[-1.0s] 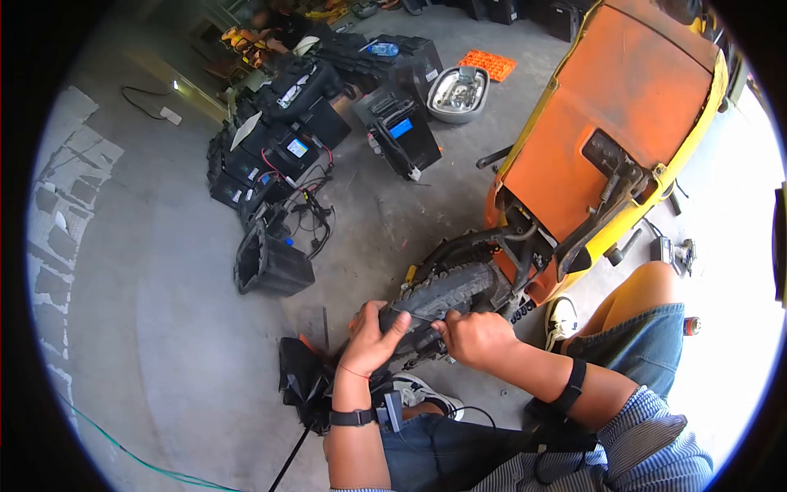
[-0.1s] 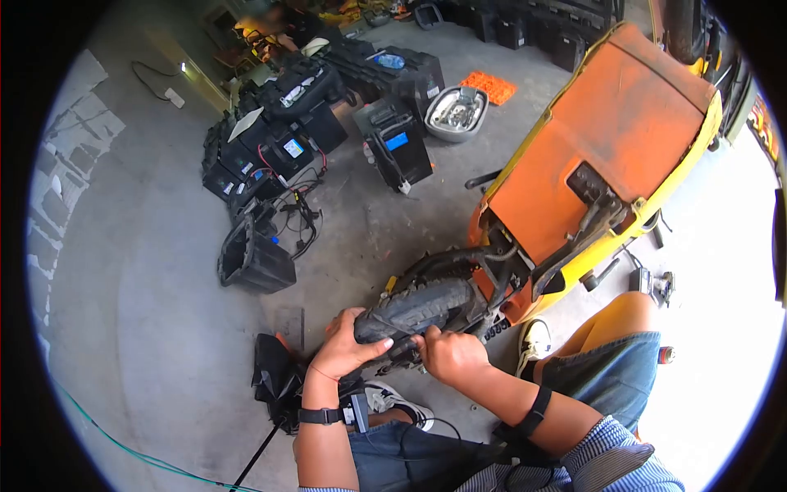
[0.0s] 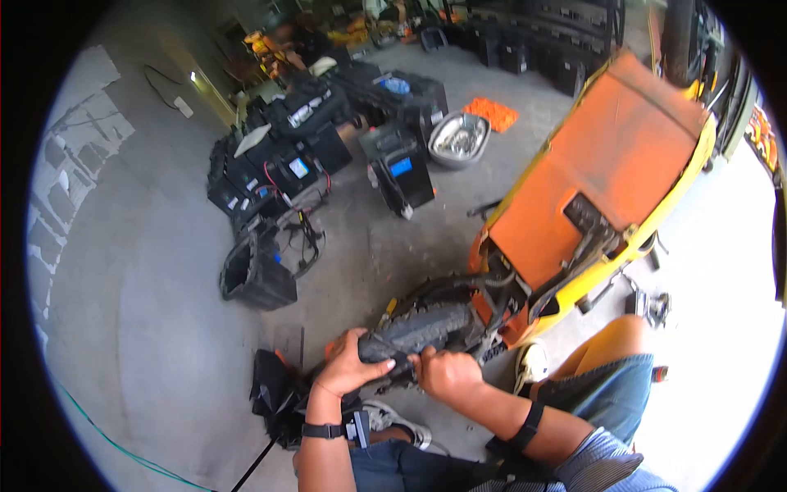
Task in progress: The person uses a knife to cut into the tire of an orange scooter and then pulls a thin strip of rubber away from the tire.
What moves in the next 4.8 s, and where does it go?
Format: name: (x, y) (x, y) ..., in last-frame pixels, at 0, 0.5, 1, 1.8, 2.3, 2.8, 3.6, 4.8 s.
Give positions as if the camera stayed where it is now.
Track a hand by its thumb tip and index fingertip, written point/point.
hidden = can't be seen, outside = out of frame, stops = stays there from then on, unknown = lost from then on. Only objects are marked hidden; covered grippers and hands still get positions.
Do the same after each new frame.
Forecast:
thin metal blade tool: (400, 353) (400, 350) (392, 345) (385, 342) (389, 345) (440, 349) (448, 338) (430, 320)
left hand: (392, 366)/(363, 332) (380, 364)/(365, 332) (382, 362)/(367, 332) (376, 360)/(365, 331) (370, 360)/(367, 333) (373, 360)/(367, 331) (401, 344)/(384, 318) (387, 360)/(364, 329)
right hand: (412, 358)/(432, 362) (410, 360)/(433, 365) (406, 357)/(428, 360) (394, 351)/(414, 357) (401, 353)/(422, 358) (442, 356)/(460, 360) (464, 346)/(484, 351) (440, 335)/(451, 350)

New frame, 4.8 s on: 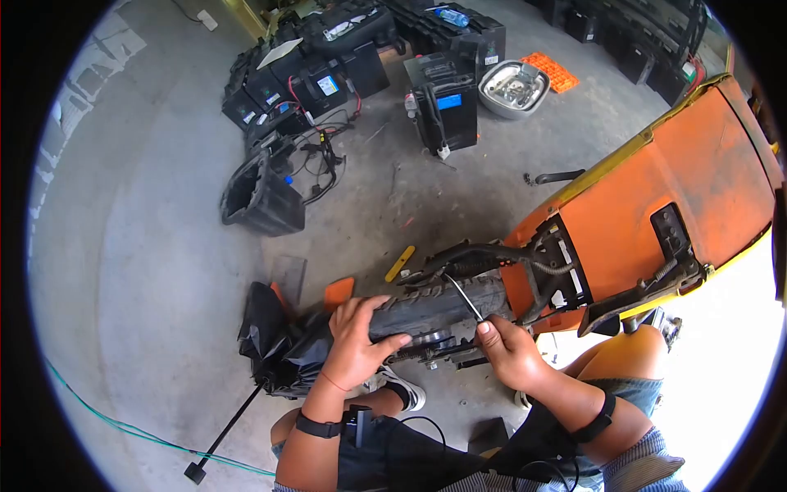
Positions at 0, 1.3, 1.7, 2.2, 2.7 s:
thin metal blade tool: (469, 303) (432, 334) (423, 329) stops
right hand: (479, 327)/(484, 342) (443, 354)/(458, 355) (432, 349)/(449, 352) stops

